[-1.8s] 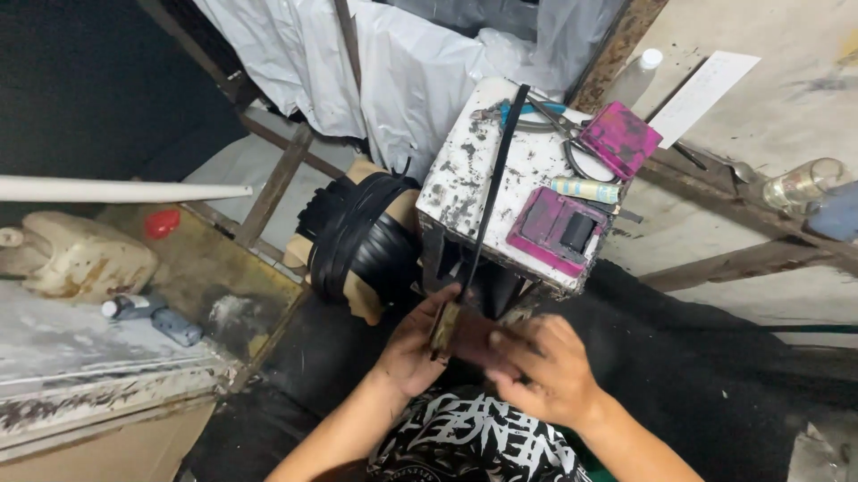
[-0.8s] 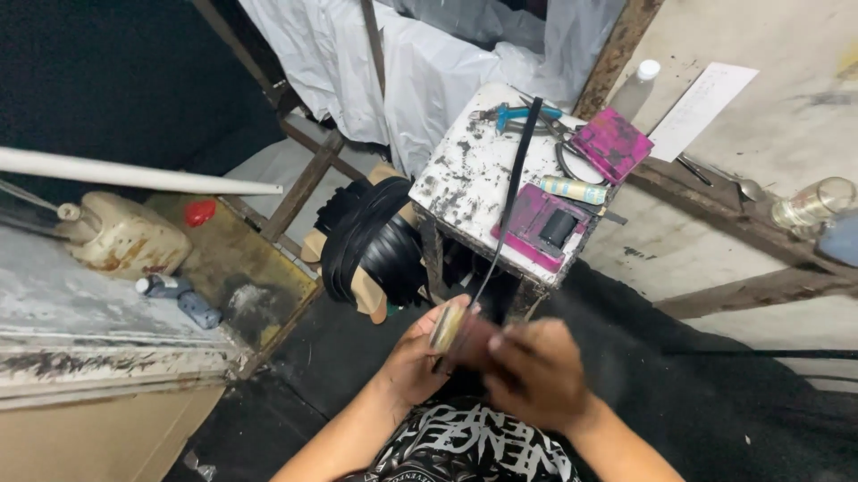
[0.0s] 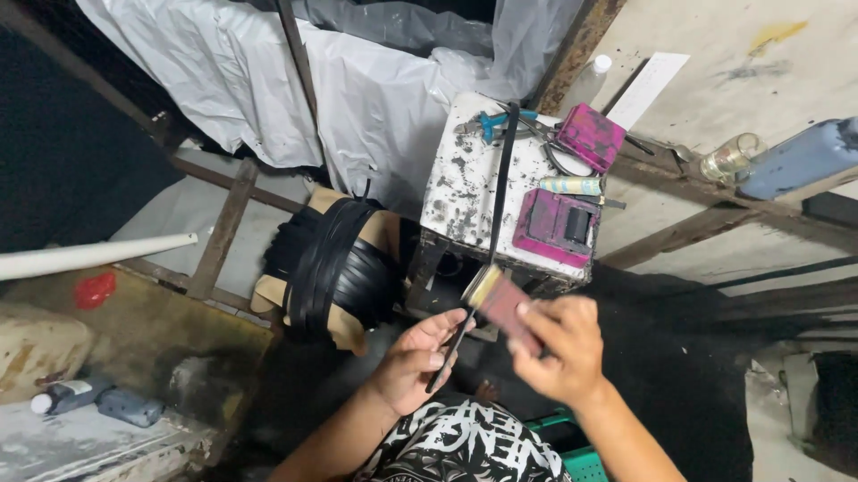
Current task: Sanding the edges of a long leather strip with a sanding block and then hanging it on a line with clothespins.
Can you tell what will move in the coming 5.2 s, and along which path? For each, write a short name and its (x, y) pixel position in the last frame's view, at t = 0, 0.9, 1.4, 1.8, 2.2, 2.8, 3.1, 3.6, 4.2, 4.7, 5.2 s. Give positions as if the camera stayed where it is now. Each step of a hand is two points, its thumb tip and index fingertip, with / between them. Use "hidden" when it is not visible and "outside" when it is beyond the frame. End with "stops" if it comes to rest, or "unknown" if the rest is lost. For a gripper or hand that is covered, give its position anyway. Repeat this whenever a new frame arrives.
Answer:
long black leather strip: (493, 248) (469, 258) (470, 263) (469, 273) (468, 274) (469, 281) (471, 280) (474, 269) (473, 269) (470, 266) (468, 278)
reddish-brown sanding block: (505, 307) (467, 324) (474, 324) (462, 337) (449, 367) (453, 360) (440, 371) (478, 323) (478, 327) (477, 313) (447, 363)
left hand: (441, 360)/(464, 317) (423, 357)/(438, 330) (417, 370)/(445, 337) (418, 372)/(441, 345) (414, 376)/(448, 330) (412, 377)/(448, 335) (418, 337)/(443, 336) (428, 359)/(446, 338) (434, 346)/(438, 348) (429, 350)/(450, 316) (405, 344)/(453, 316)
right hand: (517, 338)/(524, 311) (478, 358)/(483, 328) (489, 354)/(494, 327) (481, 371)/(483, 342) (473, 393)/(468, 366) (481, 384)/(473, 355) (463, 400)/(457, 371) (492, 356)/(493, 326) (490, 358)/(493, 328) (490, 341)/(493, 317) (469, 392)/(465, 363)

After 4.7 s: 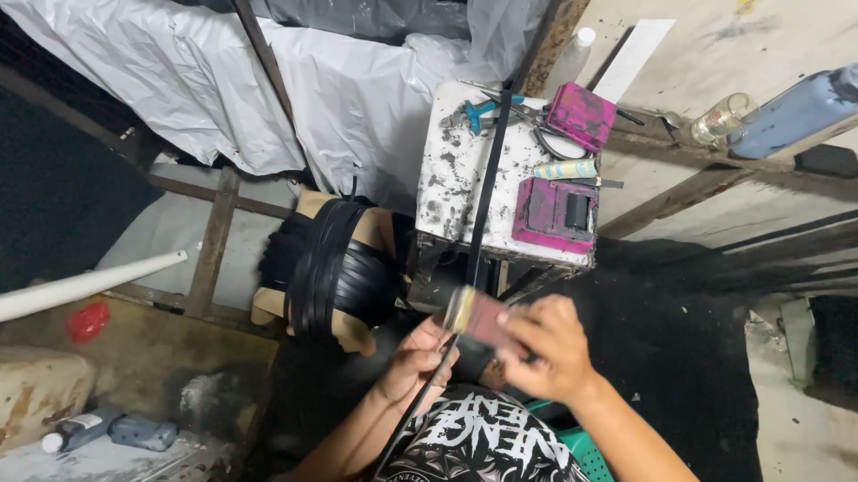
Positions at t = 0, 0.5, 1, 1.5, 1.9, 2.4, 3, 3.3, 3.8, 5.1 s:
long black leather strip: (472, 268) (472, 283) (468, 275) (471, 288) (473, 267) (466, 293) (470, 299) (473, 300) (477, 272) (470, 267)
reddish-brown sanding block: (487, 320) (463, 378) (483, 331) (465, 384) (499, 317) (466, 380) (466, 371) (468, 370) (496, 318) (493, 324)
left hand: (441, 360)/(458, 321) (417, 361)/(461, 322) (447, 350)/(452, 338) (428, 354)/(458, 328) (446, 379)/(459, 337) (432, 347)/(451, 344) (419, 360)/(445, 339) (438, 378)/(460, 331) (452, 355)/(462, 330) (446, 348)/(449, 340)
right hand: (504, 347)/(504, 323) (489, 405)/(481, 375) (498, 360)/(499, 329) (487, 407)/(480, 380) (516, 346)/(515, 319) (493, 407)/(482, 377) (488, 398)/(481, 369) (490, 400)/(484, 368) (506, 346)/(509, 317) (504, 354)/(506, 325)

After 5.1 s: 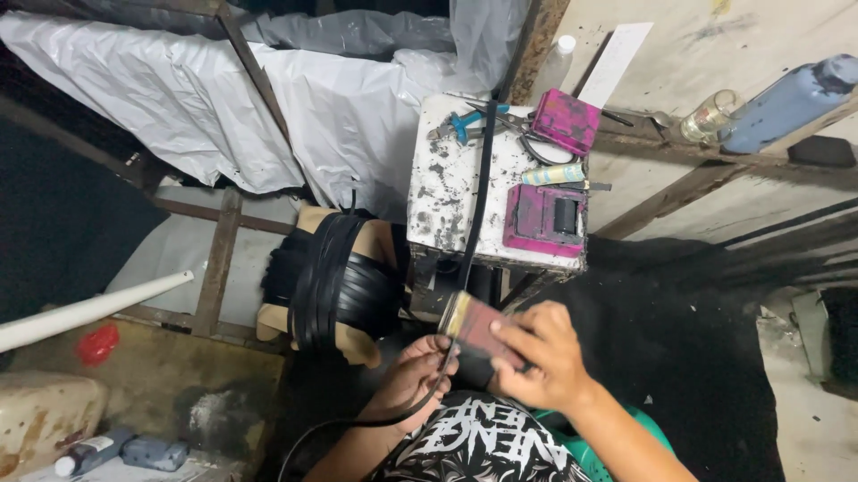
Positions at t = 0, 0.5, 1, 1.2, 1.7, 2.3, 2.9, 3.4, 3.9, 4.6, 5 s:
long black leather strip: (464, 274) (458, 299) (463, 301) (457, 323) (464, 301) (469, 305) (467, 299) (469, 284) (469, 287) (466, 277) (464, 292)
reddish-brown sanding block: (484, 331) (462, 355) (466, 357) (494, 296) (467, 361) (473, 365) (470, 368) (483, 328) (480, 329) (475, 322) (464, 343)
left hand: (443, 356)/(446, 349) (435, 370)/(447, 329) (433, 379)/(451, 336) (430, 383)/(448, 338) (432, 364)/(451, 350) (436, 369)/(459, 332) (439, 376)/(456, 335) (444, 360)/(452, 338) (437, 373)/(453, 333) (440, 365)/(444, 345) (424, 375)/(447, 333)
right hand: (496, 360)/(497, 331) (486, 373)/(478, 350) (492, 381)/(479, 354) (509, 322)/(507, 296) (494, 379)/(481, 355) (497, 383)/(487, 359) (495, 387)/(484, 364) (500, 355)/(497, 330) (499, 353)/(494, 329) (490, 348)/(487, 322) (481, 365)/(478, 339)

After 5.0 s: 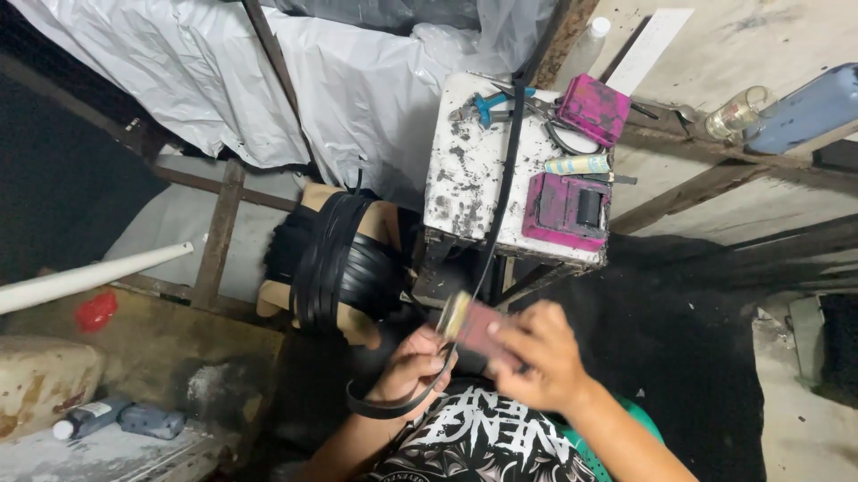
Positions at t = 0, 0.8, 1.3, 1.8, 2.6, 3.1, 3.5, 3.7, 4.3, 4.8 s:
long black leather strip: (480, 278) (474, 277) (485, 251) (478, 268) (487, 253) (476, 265) (477, 262) (474, 264) (487, 243) (476, 269)
reddish-brown sanding block: (481, 331) (458, 372) (500, 304) (471, 360) (494, 307) (463, 354) (481, 321) (472, 333) (503, 291) (469, 348)
left hand: (437, 360)/(460, 318) (413, 345)/(455, 318) (439, 347)/(452, 331) (422, 357)/(452, 320) (442, 348)/(452, 308) (437, 367)/(447, 314) (432, 337)/(451, 302) (440, 344)/(440, 309) (444, 338)/(452, 321) (430, 321)/(452, 307)
right hand: (498, 354)/(497, 327) (476, 395)/(468, 369) (504, 332)/(509, 304) (489, 384)/(481, 358) (501, 332)/(504, 307) (479, 378)/(473, 352) (492, 352)/(490, 325) (482, 362)/(482, 333) (509, 318)/(515, 290) (482, 373)/(478, 346)

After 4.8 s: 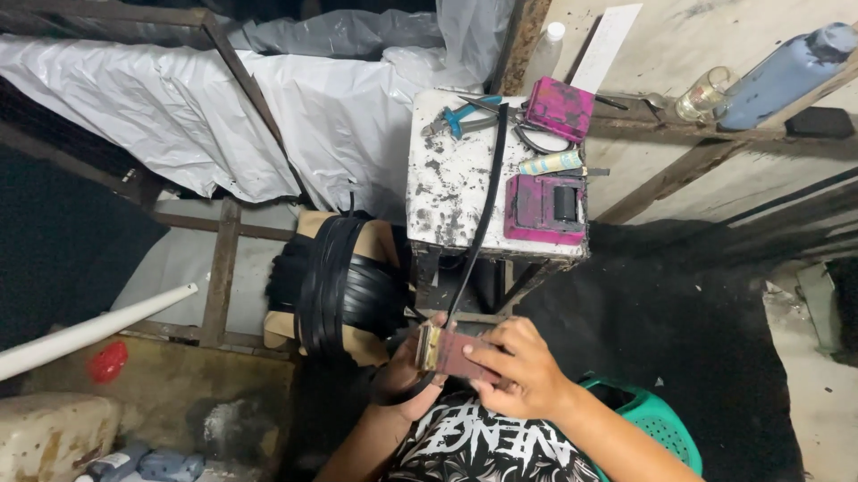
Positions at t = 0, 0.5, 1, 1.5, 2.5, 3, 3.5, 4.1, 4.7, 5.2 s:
long black leather strip: (464, 278) (463, 286) (463, 330) (471, 326) (457, 352) (458, 326) (446, 359) (444, 353) (436, 376) (434, 365)
reddish-brown sanding block: (461, 356) (520, 301) (499, 296) (503, 312) (491, 320) (468, 369) (473, 330) (492, 287) (460, 349) (477, 297)
left hand: (425, 335)/(446, 318) (435, 363)/(442, 328) (463, 391)/(481, 369) (441, 307)/(446, 295) (456, 335)/(469, 295) (439, 339)/(459, 302) (447, 352)/(453, 313) (442, 343)/(454, 318) (421, 331)/(450, 302) (436, 351)/(449, 310)
right hand: (477, 379)/(469, 353) (520, 333)/(513, 312) (510, 318)/(480, 293) (529, 340)/(474, 307) (507, 350)/(502, 311) (489, 390)/(474, 359) (493, 354)/(482, 321) (502, 309)/(500, 276) (483, 364)/(467, 337) (490, 321)/(484, 288)

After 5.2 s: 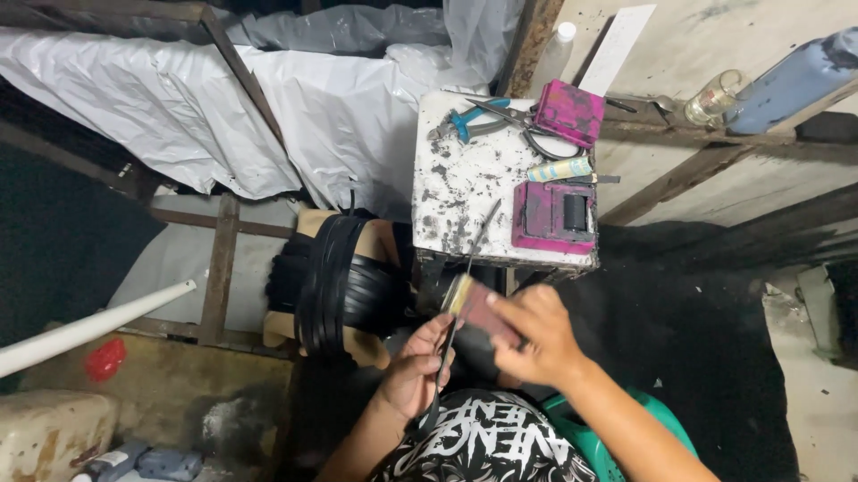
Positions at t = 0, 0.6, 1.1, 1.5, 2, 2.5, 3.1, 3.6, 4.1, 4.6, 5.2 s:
long black leather strip: (438, 375) (425, 382) (429, 387) (435, 393) (439, 397) (441, 414) (458, 409) (453, 360) (426, 427) (428, 401) (372, 371)
reddish-brown sanding block: (484, 309) (453, 349) (479, 309) (480, 325) (476, 353) (474, 388) (507, 362) (454, 453) (489, 376) (473, 255) (485, 205)
left hand: (440, 361)/(453, 318) (428, 330)/(444, 302) (432, 348)/(452, 309) (439, 360)/(455, 334) (437, 358)/(448, 333) (439, 371)/(464, 320) (455, 374)/(472, 343) (430, 373)/(455, 334) (432, 397)/(455, 352) (424, 402)/(439, 354) (360, 370)/(362, 349)
right hand: (496, 334)/(491, 300) (472, 372)/(462, 338) (488, 332)/(491, 299) (492, 351)/(491, 314) (489, 371)/(486, 336) (497, 394)/(485, 363) (514, 369)/(515, 337) (481, 446)/(468, 413) (506, 386)/(509, 349) (479, 280)/(494, 244) (431, 380)/(420, 399)

